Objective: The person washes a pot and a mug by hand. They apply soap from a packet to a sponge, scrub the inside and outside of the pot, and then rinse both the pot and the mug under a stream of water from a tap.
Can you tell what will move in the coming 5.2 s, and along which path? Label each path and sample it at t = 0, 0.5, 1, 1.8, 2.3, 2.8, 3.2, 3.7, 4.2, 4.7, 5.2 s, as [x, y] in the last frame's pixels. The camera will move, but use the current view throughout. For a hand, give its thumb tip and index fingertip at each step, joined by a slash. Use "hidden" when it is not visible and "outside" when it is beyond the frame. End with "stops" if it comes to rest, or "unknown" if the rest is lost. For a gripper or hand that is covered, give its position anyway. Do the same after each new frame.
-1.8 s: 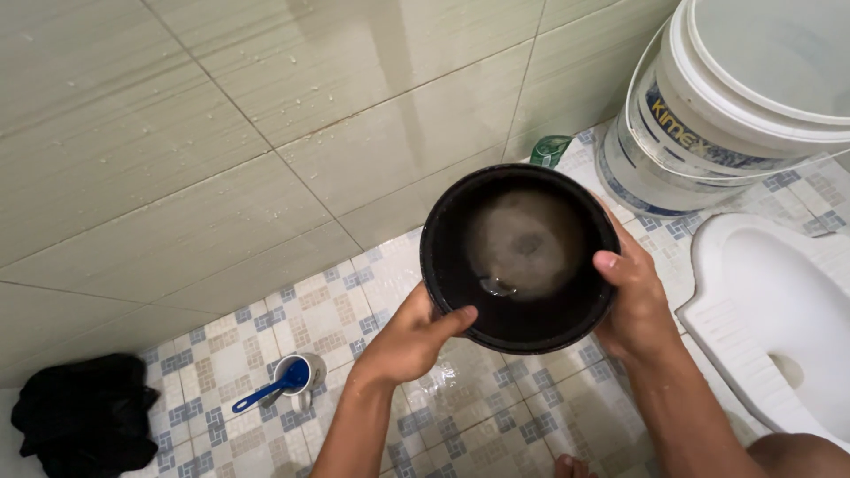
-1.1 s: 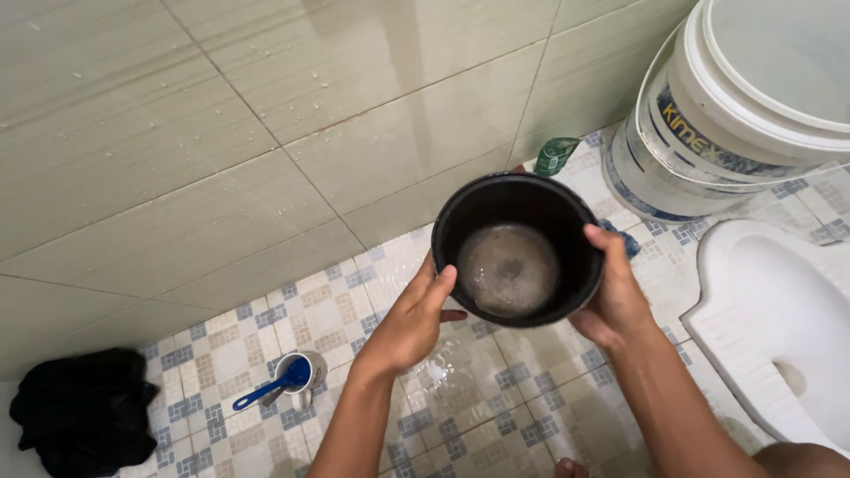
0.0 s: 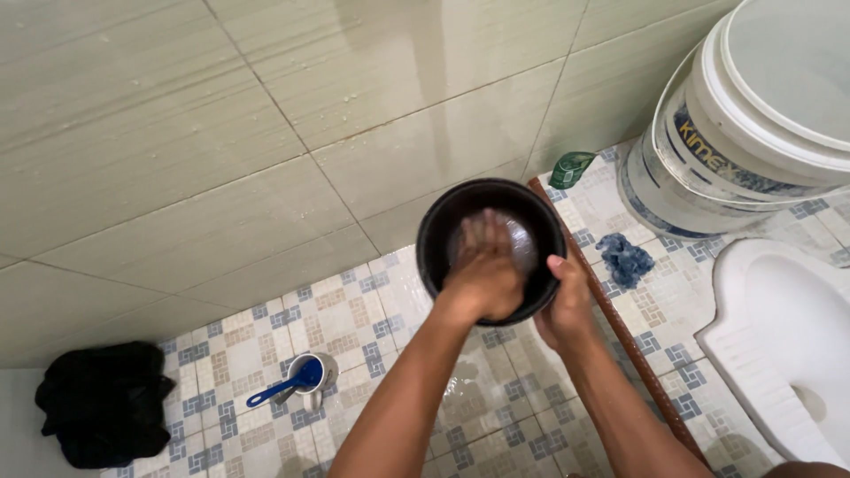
black metal pot: [490, 251] [492, 246] [515, 210] [547, 233] [603, 282] [639, 308] [648, 319] [679, 328] [722, 325] stops
white printed mug: [309, 374] [309, 374] [309, 374] [309, 374] [309, 374] [309, 374] [309, 374] [309, 374] [309, 374] [309, 374] [284, 387]
blue rice paddle with metal spoon: [288, 384] [288, 384] [288, 384] [288, 384] [288, 384] [288, 384] [288, 384] [288, 384] [288, 384] [288, 384] [263, 408]
left hand: [515, 270]/[489, 224] [531, 281]/[529, 266] [533, 283]/[542, 257] [512, 266]/[478, 252] [602, 301]/[593, 258] [640, 317]/[600, 281] [659, 333]/[621, 296] [597, 310]/[577, 278] [320, 394]/[308, 430] [248, 408]/[243, 428] [250, 396]/[261, 406]
right hand: [548, 259]/[535, 219] [551, 251]/[521, 236] [559, 238]/[573, 171] [602, 254]/[630, 226] [676, 319]/[668, 310] [694, 348]/[678, 342] [700, 356]/[683, 354] [645, 282]/[687, 255] [371, 331]/[372, 310] [382, 352]/[384, 334] [391, 214]/[390, 203]

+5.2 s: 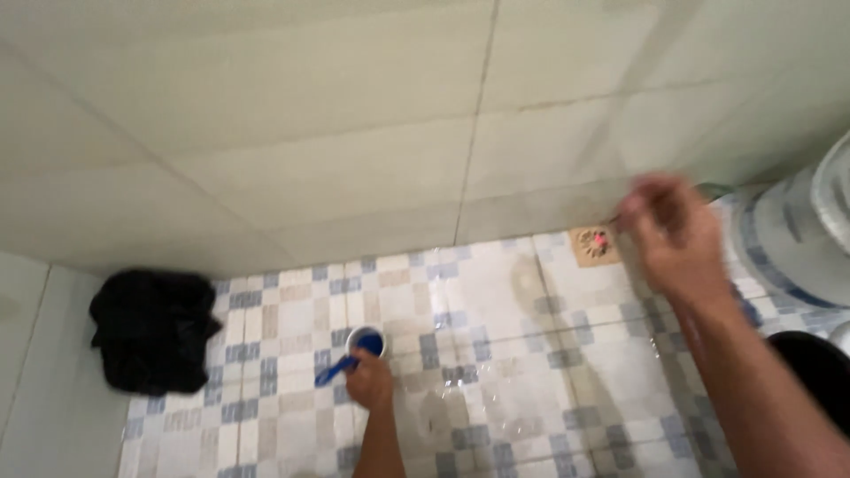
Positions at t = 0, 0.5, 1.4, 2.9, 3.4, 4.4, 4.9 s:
white printed mug: [367, 345] [500, 275] outside outside outside outside outside
blue rice paddle with metal spoon: [348, 360] [472, 265] outside outside outside [774, 34] [770, 2]
left hand: [354, 345]/[355, 357] [495, 260]/[487, 273] unknown

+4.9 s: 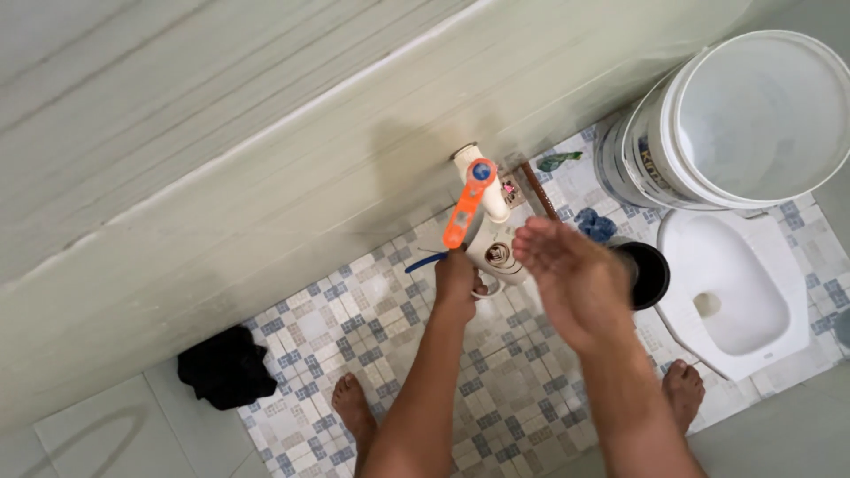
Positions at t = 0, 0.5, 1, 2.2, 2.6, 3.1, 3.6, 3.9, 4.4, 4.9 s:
white printed mug: [501, 250] [506, 257] [490, 261] [515, 245] [543, 251] [560, 251] [575, 260] [581, 267] [587, 277] [585, 275]
blue rice paddle with metal spoon: [428, 262] [434, 259] [427, 255] [443, 252] [467, 240] [465, 232] [476, 235] [474, 246] [475, 228] [478, 226]
left hand: [459, 241]/[476, 260] [463, 239]/[481, 262] [457, 238]/[461, 247] [473, 238]/[486, 243] [436, 220]/[468, 220] [443, 218]/[461, 214] [459, 215]/[467, 216] [448, 204]/[454, 212] [448, 197]/[461, 200] [457, 216]/[466, 211]
right hand: [558, 225]/[528, 223] [559, 199]/[532, 201] [536, 230]/[498, 229] [544, 226]/[515, 224] [575, 234]/[549, 234] [600, 234]/[563, 232] [617, 244]/[573, 237] [625, 251]/[578, 242] [631, 260]/[589, 254] [631, 258]/[585, 251]

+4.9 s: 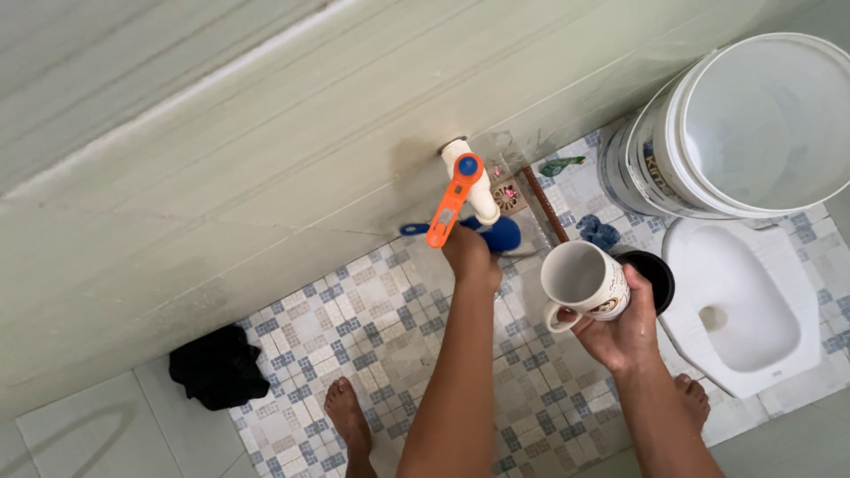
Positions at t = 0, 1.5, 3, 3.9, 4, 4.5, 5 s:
white printed mug: [584, 281] [473, 223] [481, 233] [481, 268] [501, 285] [499, 307] [493, 319]
blue rice paddle with metal spoon: [475, 230] [449, 280] [456, 287] [455, 334] [471, 339] [465, 336] [460, 347]
orange tap handle: [454, 200] [454, 200] [454, 200] [454, 200] [454, 200] [438, 194] [425, 168]
left hand: [454, 219]/[464, 214] [455, 252]/[464, 258] [461, 275]/[461, 255] [456, 293]/[457, 309] [468, 292]/[472, 310] [470, 306]/[482, 334] [467, 315]/[478, 342]
right hand: [631, 264]/[584, 256] [506, 198]/[467, 206] [512, 208]/[481, 206] [491, 259]/[514, 186] [471, 269]/[473, 186] [434, 223]/[460, 170] [514, 224]/[541, 175]

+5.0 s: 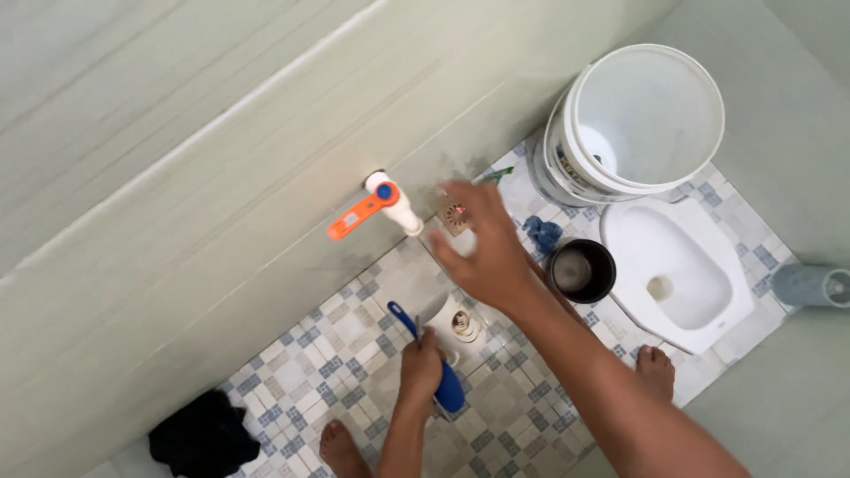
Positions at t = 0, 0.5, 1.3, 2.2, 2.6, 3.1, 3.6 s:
black metal pot: [580, 271] [580, 271] [616, 256] hidden hidden hidden hidden
white printed mug: [453, 327] [459, 318] [480, 294] [671, 305] [797, 412] outside outside
blue rice paddle with metal spoon: [428, 358] [442, 344] [463, 306] [627, 280] [742, 415] outside outside
left hand: [429, 328]/[444, 351] [446, 321]/[459, 342] [475, 297]/[476, 313] [645, 299]/[639, 317] [783, 393]/[769, 417] outside outside
right hand: [434, 236]/[446, 191] [585, 296]/[577, 296] [619, 283]/[615, 290] unknown

